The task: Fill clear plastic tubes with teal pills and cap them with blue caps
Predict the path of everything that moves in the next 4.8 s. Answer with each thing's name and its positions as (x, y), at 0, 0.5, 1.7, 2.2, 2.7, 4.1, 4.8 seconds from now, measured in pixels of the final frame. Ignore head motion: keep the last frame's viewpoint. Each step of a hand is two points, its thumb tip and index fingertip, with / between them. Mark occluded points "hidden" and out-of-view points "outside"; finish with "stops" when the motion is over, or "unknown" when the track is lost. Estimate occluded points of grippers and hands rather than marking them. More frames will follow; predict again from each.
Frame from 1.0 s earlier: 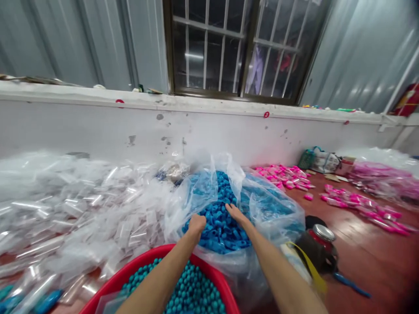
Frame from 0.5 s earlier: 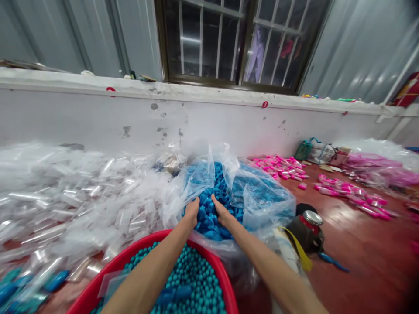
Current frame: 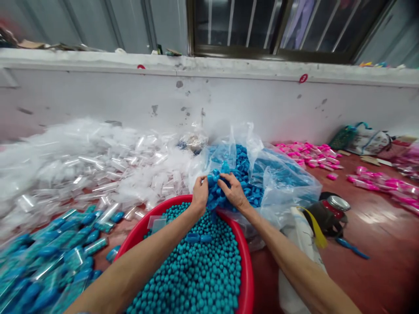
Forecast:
bunch of blue caps: (214, 186) (198, 223) (201, 222) stops
clear plastic tube: hidden hidden hidden (175, 267) hidden (159, 276) (163, 281)
right hand: (218, 182)/(217, 176) (199, 213)/(195, 209) (192, 251)/(194, 244) (210, 269)/(192, 265) (199, 266)/(196, 261) (186, 251)/(179, 254) (174, 272)/(172, 267)

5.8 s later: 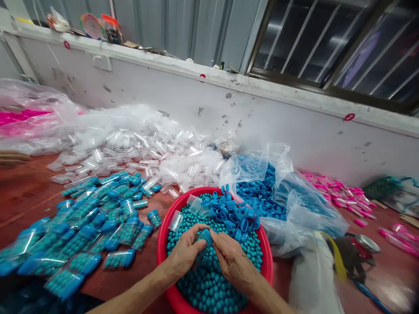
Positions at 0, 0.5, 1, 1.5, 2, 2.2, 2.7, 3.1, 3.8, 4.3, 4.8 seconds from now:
clear plastic tube: (204, 245) (207, 245) (208, 244) (190, 236) (149, 225) hidden hidden hidden hidden hidden hidden
blue cap: (206, 235) (209, 236) (209, 233) (192, 227) (154, 219) hidden hidden hidden hidden hidden hidden
clear plastic tube: (176, 221) (176, 221) (176, 221) (176, 221) (176, 221) (185, 221) (196, 233) (205, 242) (205, 241) (198, 242) (207, 242)
left hand: (210, 240)/(211, 232) (211, 243)/(211, 233) (213, 237)/(214, 227) (192, 233)/(194, 222) (153, 214)/(155, 202) (183, 229)/(183, 209) (203, 255)/(201, 245) (214, 243)/(212, 238) (210, 235)/(209, 231) (206, 232)/(202, 234) (217, 238)/(214, 238)
right hand: (215, 246)/(204, 238) (215, 231)/(219, 224) (200, 262)/(207, 225) (195, 271)/(202, 224) (176, 230)/(173, 213) (188, 229)/(181, 219) (219, 244)/(215, 233) (225, 246)/(218, 244) (228, 234)/(217, 232) (217, 242)/(214, 225) (225, 237)/(221, 228)

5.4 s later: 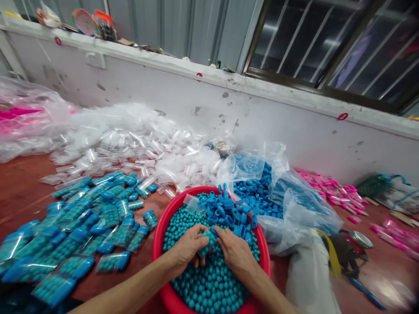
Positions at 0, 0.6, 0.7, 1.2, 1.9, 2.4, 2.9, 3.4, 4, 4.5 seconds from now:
clear plastic tube: (206, 243) (207, 243) (208, 244) (206, 240) (205, 242) (207, 241) (205, 243) (123, 210) hidden hidden
blue cap: (215, 232) (211, 234) (212, 236) (210, 230) (208, 231) (208, 229) (205, 229) (126, 203) hidden hidden
clear plastic tube: (195, 206) (195, 206) (195, 206) (195, 206) (195, 206) (195, 206) (195, 206) (195, 206) (200, 237) (200, 238)
left hand: (213, 236)/(210, 233) (212, 239)/(211, 235) (212, 238)/(210, 235) (213, 237)/(211, 224) (212, 236)/(211, 228) (212, 235)/(213, 223) (206, 234)/(209, 230) (136, 208)/(130, 193) (203, 240)/(206, 237) (193, 250)/(192, 249)
right hand: (222, 237)/(214, 227) (222, 238)/(214, 233) (222, 240)/(214, 237) (217, 233)/(210, 233) (218, 232)/(216, 218) (197, 262)/(209, 221) (197, 260)/(203, 224) (210, 226)/(205, 223) (205, 242)/(202, 245) (222, 247)/(220, 239)

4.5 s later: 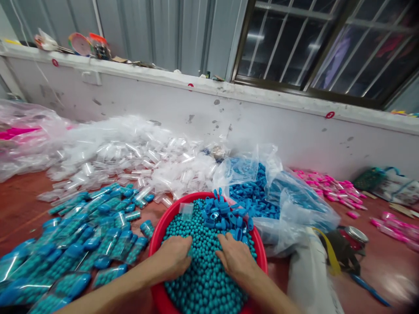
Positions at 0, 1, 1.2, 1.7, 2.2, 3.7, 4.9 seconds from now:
clear plastic tube: (195, 246) (196, 248) (197, 243) (196, 244) (200, 248) (199, 244) (146, 230)
blue cap: hidden hidden (208, 218) (214, 237) (206, 241) (203, 235) (149, 224)
left hand: (189, 258)/(188, 257) (203, 246)/(199, 247) (205, 243)/(202, 239) (201, 243)/(200, 242) (207, 243)/(203, 244) (206, 241)/(206, 229) (146, 223)/(151, 215)
right hand: (219, 253)/(217, 245) (211, 223)/(210, 224) (213, 224)/(208, 220) (217, 238)/(213, 242) (213, 239)/(207, 242) (198, 268)/(203, 227) (191, 222)/(189, 203)

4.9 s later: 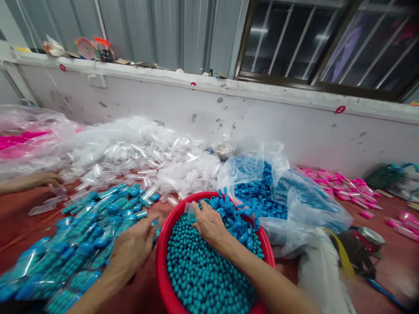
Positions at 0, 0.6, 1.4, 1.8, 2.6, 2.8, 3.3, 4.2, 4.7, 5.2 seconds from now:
clear plastic tube: (191, 210) (197, 226) (208, 252) (206, 256) (198, 253) (198, 251) (199, 251) (199, 247) stops
blue cap: hidden hidden hidden hidden hidden hidden (216, 233) (205, 238) (203, 237) (203, 234)
left hand: (153, 224)/(158, 215) (182, 237)/(189, 233) (211, 250)/(208, 248) (214, 249)/(212, 250) (206, 242)/(203, 245) (206, 241)/(203, 245) (207, 242)/(205, 243) (207, 243)/(206, 230) (204, 239)/(203, 232) (204, 240)/(205, 225)
right hand: (196, 222)/(194, 203) (209, 254)/(204, 248) (212, 237)/(213, 251) (216, 256)/(211, 250) (231, 233)/(229, 236) (227, 231)/(228, 231) (224, 236)/(220, 238) (211, 242)/(205, 248) (211, 240)/(207, 238) (196, 272)/(201, 226)

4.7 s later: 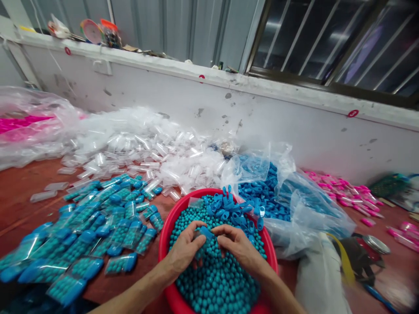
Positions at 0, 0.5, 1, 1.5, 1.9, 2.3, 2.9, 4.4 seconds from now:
clear plastic tube: (202, 242) (204, 241) (208, 246) (145, 219) hidden hidden hidden hidden
blue cap: (206, 233) (207, 230) (209, 235) (149, 214) hidden hidden hidden hidden
clear plastic tube: (196, 203) (196, 203) (196, 203) (196, 203) (194, 202) (194, 218) (208, 250) (204, 250)
left hand: (208, 235)/(207, 228) (208, 237)/(208, 221) (215, 239)/(216, 236) (150, 217)/(150, 205) (175, 216)/(181, 206) (185, 221)/(192, 213) (206, 254)/(217, 250) (212, 241)/(210, 242)
right hand: (215, 237)/(210, 235) (199, 267)/(205, 222) (198, 265)/(209, 230) (209, 237)/(204, 224) (197, 206)/(192, 205) (204, 226)/(193, 220) (208, 245)/(205, 249) (226, 236)/(225, 234)

